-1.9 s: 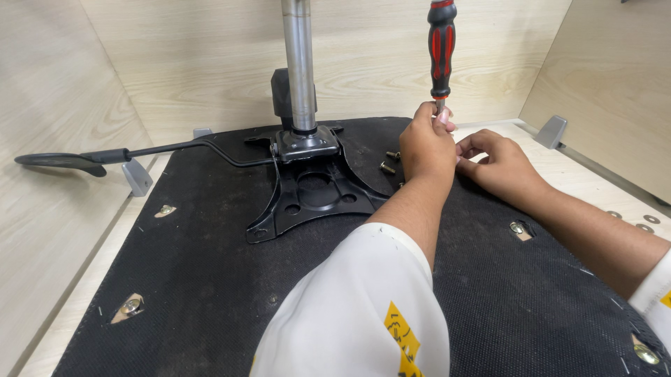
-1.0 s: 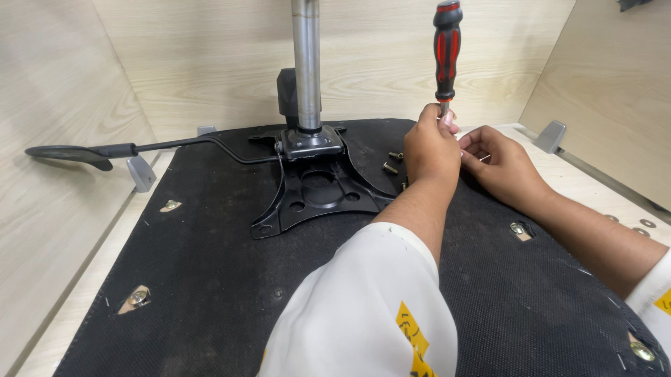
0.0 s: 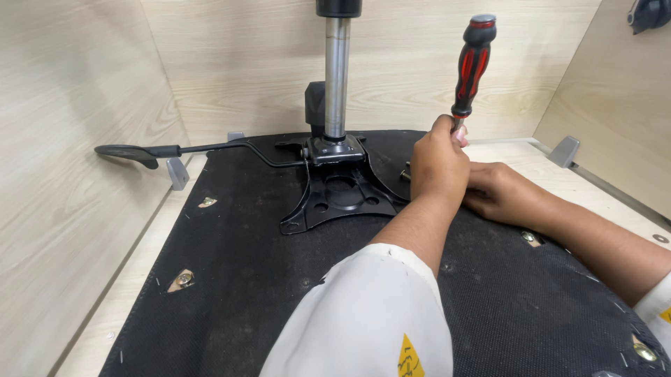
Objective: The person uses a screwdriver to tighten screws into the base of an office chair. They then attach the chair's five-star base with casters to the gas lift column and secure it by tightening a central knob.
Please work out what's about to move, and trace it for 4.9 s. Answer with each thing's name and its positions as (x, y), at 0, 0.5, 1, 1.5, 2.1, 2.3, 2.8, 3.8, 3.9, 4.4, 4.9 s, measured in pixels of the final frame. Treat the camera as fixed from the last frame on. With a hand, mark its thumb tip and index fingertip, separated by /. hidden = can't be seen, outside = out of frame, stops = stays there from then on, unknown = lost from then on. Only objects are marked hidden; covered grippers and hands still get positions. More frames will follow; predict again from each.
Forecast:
red and black screwdriver: (462, 107) (476, 109) (549, 141) (571, 154) (562, 155) (560, 157) (549, 158) (555, 160) (555, 160) (550, 159) (549, 159)
left hand: (458, 134)/(461, 134) (476, 138)/(475, 143) (554, 178)/(551, 183) (577, 194)/(571, 198) (577, 190)/(573, 199) (573, 195)/(568, 201) (563, 191)/(559, 196) (566, 195)/(559, 202) stops
right hand: (461, 203)/(445, 190) (472, 227)/(448, 195) (549, 271)/(525, 248) (575, 298)/(547, 279) (551, 251)/(549, 237) (551, 251)/(543, 239) (543, 250)/(534, 232) (547, 246)/(541, 225) (548, 246)/(540, 227) (547, 244)/(532, 235) (542, 247)/(534, 232)

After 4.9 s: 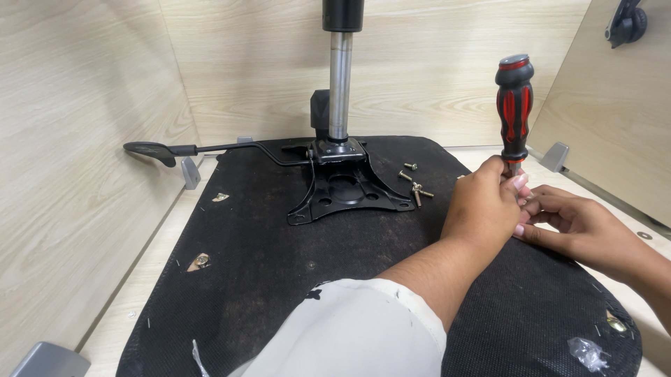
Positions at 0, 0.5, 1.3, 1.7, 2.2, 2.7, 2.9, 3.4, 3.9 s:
left hand: (523, 177)/(520, 185) (521, 176)/(519, 182) (521, 176)/(517, 183) (521, 176)/(519, 183) (519, 179)/(517, 186) (511, 180)/(510, 183) (512, 181)/(513, 184) (509, 176)/(513, 179) (509, 183)/(509, 187)

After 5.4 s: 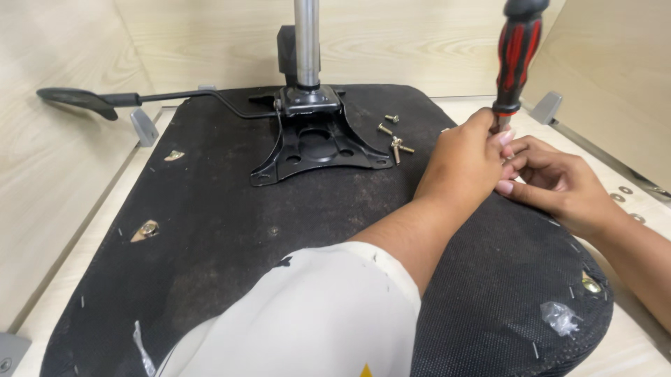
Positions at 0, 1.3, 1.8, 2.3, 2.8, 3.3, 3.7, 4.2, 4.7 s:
red and black screwdriver: (506, 103) (517, 99) (521, 96) (569, 66) (613, 50) (610, 80) (623, 152) (607, 121) (603, 121)
left hand: (508, 131)/(505, 130) (513, 130)/(508, 128) (514, 131)/(513, 128) (565, 101)/(560, 107) (609, 64)/(599, 70) (598, 109)/(589, 109) (613, 122)/(611, 116) (617, 119)/(598, 130) (611, 116)/(599, 133)
right hand: (504, 188)/(503, 183) (508, 184)/(502, 176) (509, 183)/(503, 167) (549, 179)/(532, 153) (569, 156)/(556, 126) (550, 169)/(541, 142) (556, 184)/(541, 147) (562, 189)/(536, 176) (566, 195)/(545, 146)

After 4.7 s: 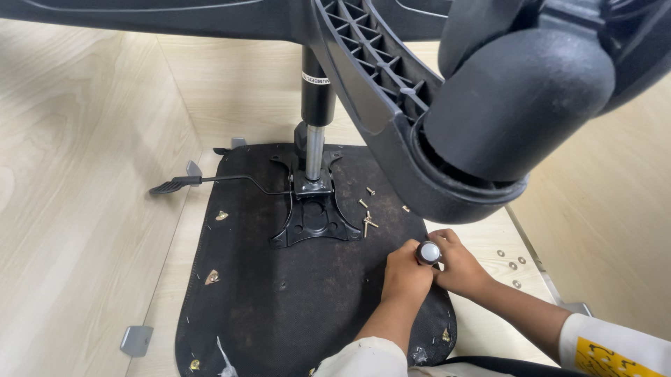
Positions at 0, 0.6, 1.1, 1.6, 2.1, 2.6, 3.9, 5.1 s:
right hand: (427, 268)/(425, 240) (426, 267)/(424, 256) (427, 269)/(424, 258) (433, 271)/(427, 257) (433, 270)/(427, 256) (432, 268)/(427, 259) (427, 265)/(428, 245) (429, 269)/(428, 246)

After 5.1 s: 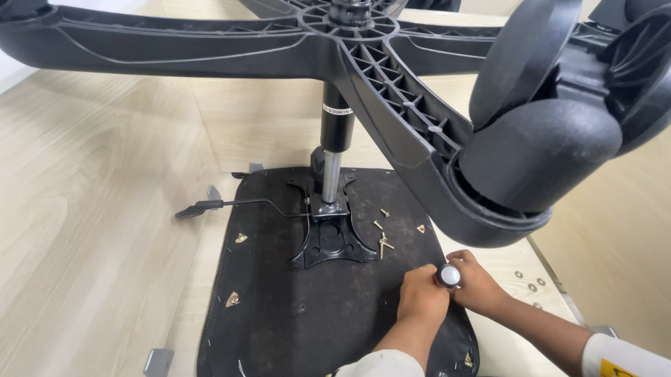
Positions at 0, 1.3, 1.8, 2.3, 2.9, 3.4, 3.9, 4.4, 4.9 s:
red and black screwdriver: (447, 275) (451, 273) (456, 275) (449, 274) (451, 276) (452, 275) (451, 274) (377, 283) (342, 310)
left hand: (442, 280)/(442, 286) (446, 271)/(445, 278) (448, 270)/(452, 279) (445, 272)/(448, 279) (445, 273)/(449, 280) (445, 267)/(448, 278) (446, 268)/(449, 277) (380, 266)/(379, 271) (349, 283)/(347, 283)
right hand: (444, 290)/(443, 267) (443, 285)/(439, 256) (445, 281)/(444, 277) (441, 279)/(439, 281) (443, 285)/(442, 285) (443, 277)/(441, 278) (443, 273)/(442, 274) (413, 255)/(412, 242) (389, 284)/(380, 248)

